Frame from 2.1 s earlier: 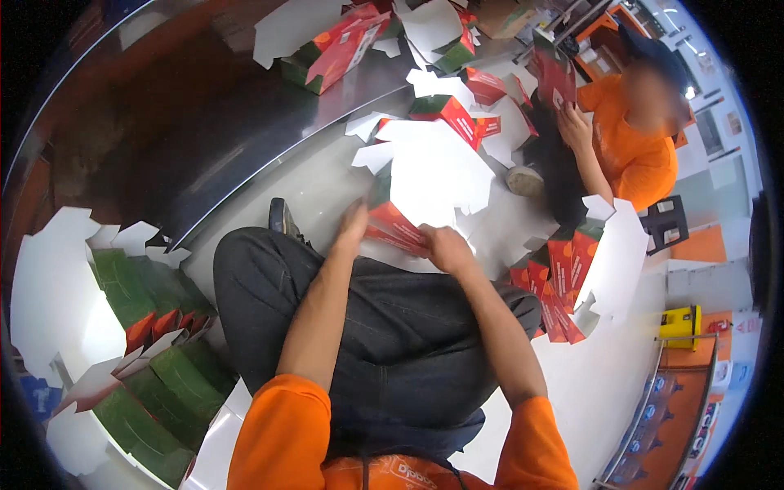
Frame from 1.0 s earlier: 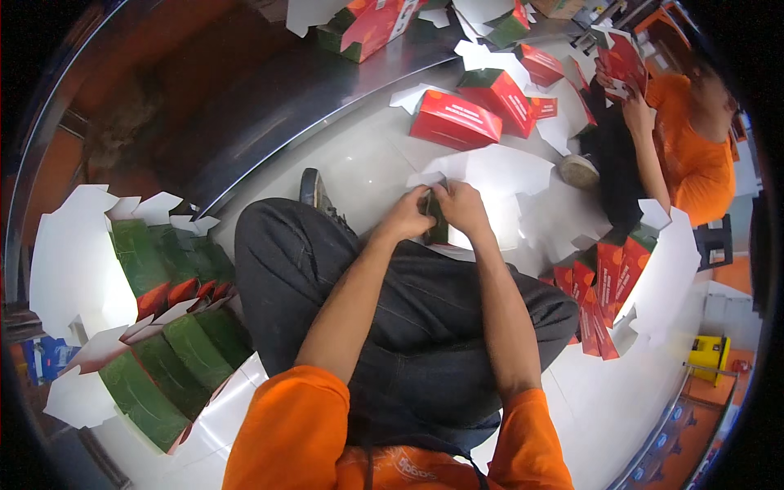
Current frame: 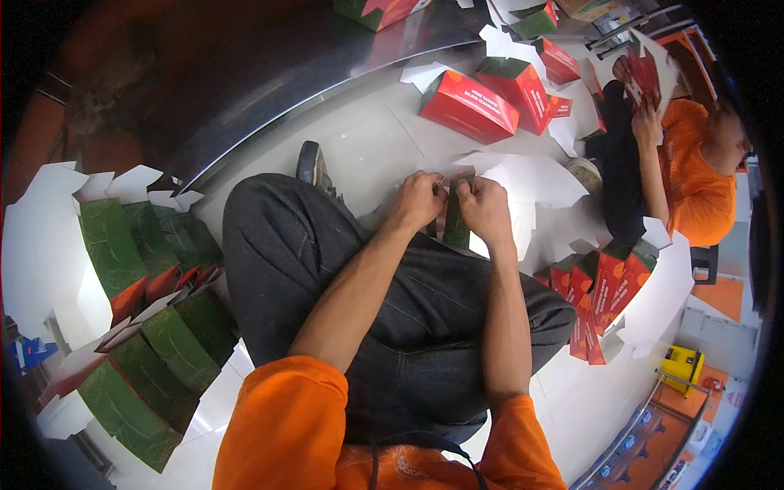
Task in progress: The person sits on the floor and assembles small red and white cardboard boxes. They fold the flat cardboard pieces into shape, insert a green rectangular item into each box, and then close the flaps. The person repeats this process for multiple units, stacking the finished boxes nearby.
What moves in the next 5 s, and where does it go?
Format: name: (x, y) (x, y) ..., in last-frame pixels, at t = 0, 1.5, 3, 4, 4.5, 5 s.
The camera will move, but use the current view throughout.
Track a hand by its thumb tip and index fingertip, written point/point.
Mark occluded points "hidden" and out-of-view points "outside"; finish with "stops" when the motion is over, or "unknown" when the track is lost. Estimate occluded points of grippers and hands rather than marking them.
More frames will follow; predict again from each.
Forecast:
red, green and white cardboard box: (500, 208) (479, 185) (398, 144) (431, 148) (439, 150) (442, 153)
left hand: (441, 189)/(441, 178) (429, 180)/(425, 158) (455, 164)/(438, 161) (381, 149)/(388, 125) unknown
right hand: (463, 182)/(464, 191) (517, 189)/(516, 200) (413, 204)/(416, 182) (452, 192)/(450, 187) (494, 163)/(483, 167) (494, 164)/(480, 168)

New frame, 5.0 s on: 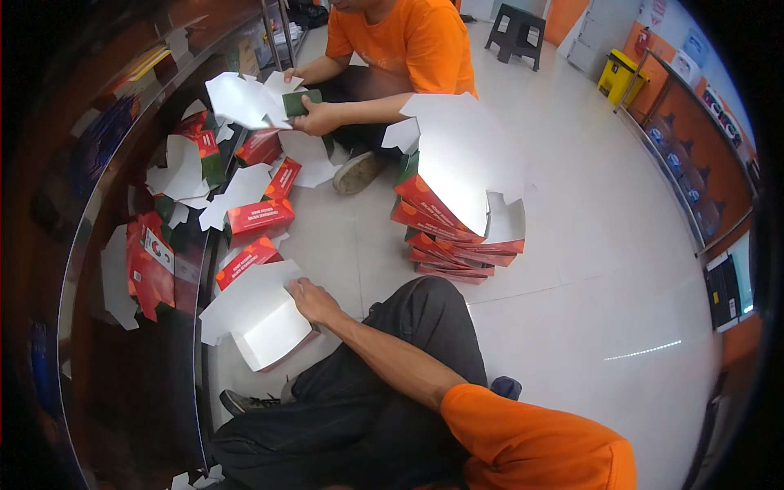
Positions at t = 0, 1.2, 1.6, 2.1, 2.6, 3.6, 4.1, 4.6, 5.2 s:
red, green and white cardboard box: (453, 171) (453, 171) (453, 171) (453, 171) (453, 171) (506, 140) (242, 312) (261, 292) (263, 298)
right hand: (290, 282)/(298, 285) (286, 287)/(297, 285) (284, 294)/(294, 289) (287, 293)/(298, 292) (329, 297)/(322, 279) (482, 208)/(473, 199) (304, 335)/(275, 337) (307, 316)/(293, 316) (307, 316)/(298, 317)

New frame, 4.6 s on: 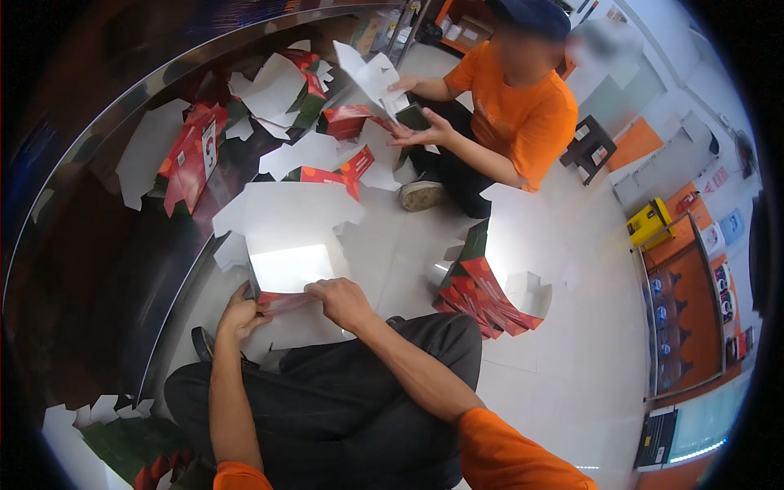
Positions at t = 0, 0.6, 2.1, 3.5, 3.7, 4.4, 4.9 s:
red, green and white cardboard box: (292, 251) (289, 257) (319, 264) (322, 267) (324, 269) stops
left hand: (265, 306)/(247, 283) (259, 310)/(249, 290) (285, 317)/(282, 292) (285, 290)/(287, 285) (287, 288)/(289, 285) (283, 289)/(287, 291) (281, 292)/(286, 293)
right hand: (327, 297)/(312, 290) (325, 298)/(314, 293) (302, 315)/(302, 308) (297, 301)/(304, 295) (301, 299)/(310, 297) (302, 304)/(309, 304) (295, 311)/(300, 307)

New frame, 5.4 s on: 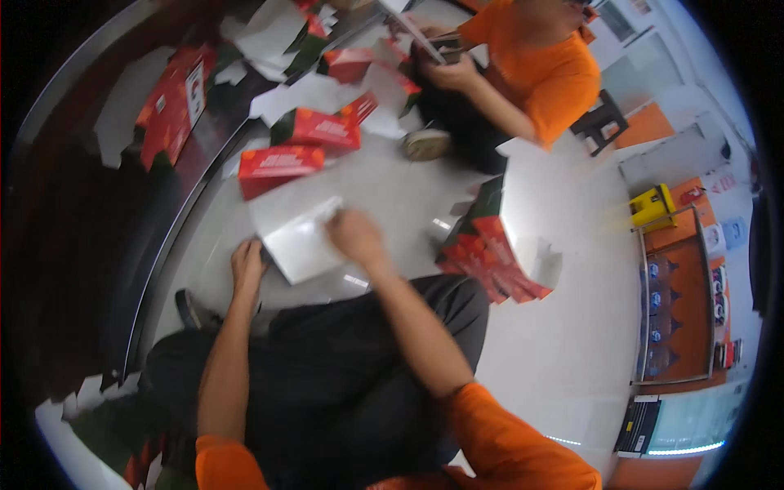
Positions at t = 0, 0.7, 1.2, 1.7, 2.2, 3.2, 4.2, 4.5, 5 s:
red, green and white cardboard box: (300, 233) (261, 236) (265, 237) (271, 236) (269, 237) (279, 231) hidden hidden hidden
red, green and white cardboard box: (521, 220) (521, 220) (521, 220) (521, 220) (521, 220) (533, 218) (287, 223) (279, 221) (283, 227)
left hand: (256, 241)/(263, 242) (218, 232)/(213, 230) (224, 231)/(217, 234) (225, 226)/(218, 230) (224, 228)/(225, 231) (235, 235)/(231, 225) (243, 222)/(245, 219) (239, 227)/(240, 221) (240, 229)/(238, 221)
right hand: (320, 225)/(336, 229) (304, 229)/(310, 235) (309, 208)/(310, 211) (312, 209)/(316, 218) (313, 213)/(310, 212) (502, 257)/(506, 246) (316, 266)/(307, 262) (303, 266)/(290, 259) (316, 269)/(307, 264)

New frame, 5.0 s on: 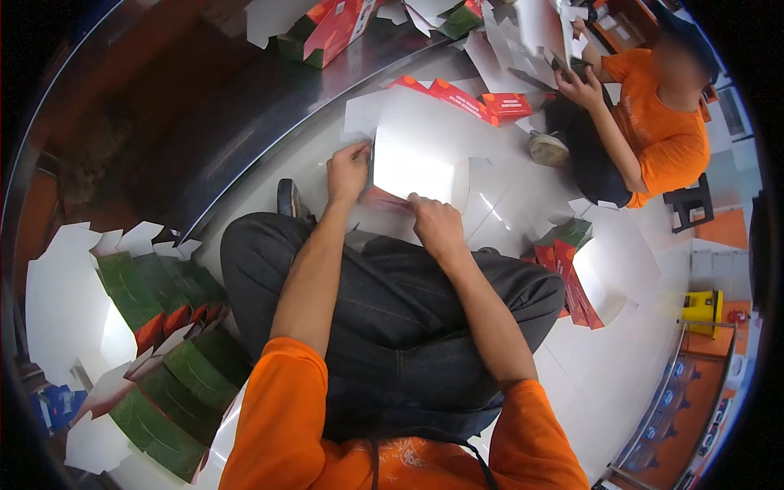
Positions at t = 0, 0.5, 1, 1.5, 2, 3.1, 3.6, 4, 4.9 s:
red, green and white cardboard box: (416, 162) (425, 168) (430, 172) (433, 172) (428, 171) (423, 166) (418, 161) (416, 156) hidden
red, green and white cardboard box: (605, 263) (605, 263) (605, 263) (605, 263) (605, 263) (605, 271) (618, 296) (628, 262) (439, 161)
left hand: (368, 149)/(366, 142) (372, 184)/(383, 152) (380, 197)/(386, 154) (391, 199)/(394, 172) (392, 174)/(388, 171) (465, 168)/(445, 158) (464, 170)/(445, 159) (457, 162)/(439, 156) (380, 164)/(375, 157)
right hand: (425, 213)/(417, 205) (436, 214)/(429, 207) (434, 216)/(427, 209) (392, 165)/(400, 170) (387, 167)/(388, 178) (584, 298)/(586, 299) (603, 329)/(610, 325) (604, 307)/(617, 299) (443, 218)/(431, 202)

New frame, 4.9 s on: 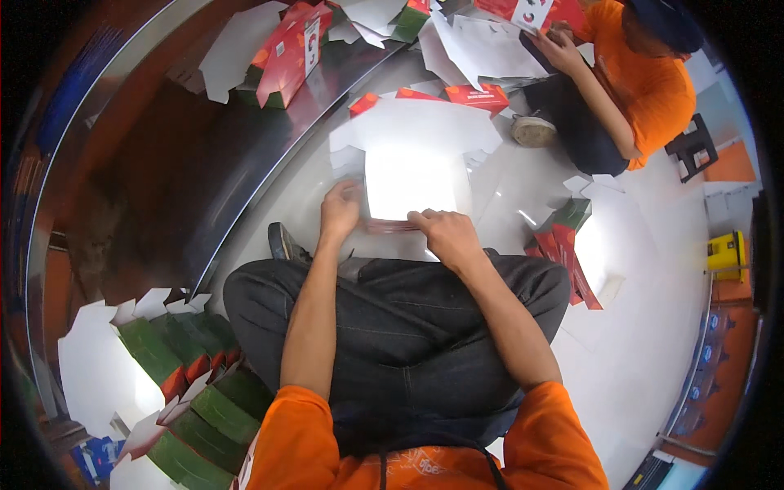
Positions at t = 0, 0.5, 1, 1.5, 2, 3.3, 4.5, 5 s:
red, green and white cardboard box: (414, 174) (420, 180) (421, 186) (426, 196) (432, 199) (415, 201) (416, 198) hidden
red, green and white cardboard box: (603, 239) (603, 239) (603, 239) (603, 239) (603, 239) (603, 239) (581, 170) (425, 189)
left hand: (359, 188)/(354, 181) (369, 216)/(365, 177) (384, 221)/(373, 186) (380, 190)/(381, 188) (388, 190)/(387, 186) (367, 193)/(364, 183) (369, 183)/(365, 177) (375, 185)/(371, 180)
right hand: (431, 229)/(416, 216) (438, 224)/(427, 217) (403, 215)/(412, 202) (388, 182)/(396, 190) (388, 185)/(397, 194) (464, 202)/(467, 197) (548, 261)/(533, 234) (447, 239)/(433, 230)

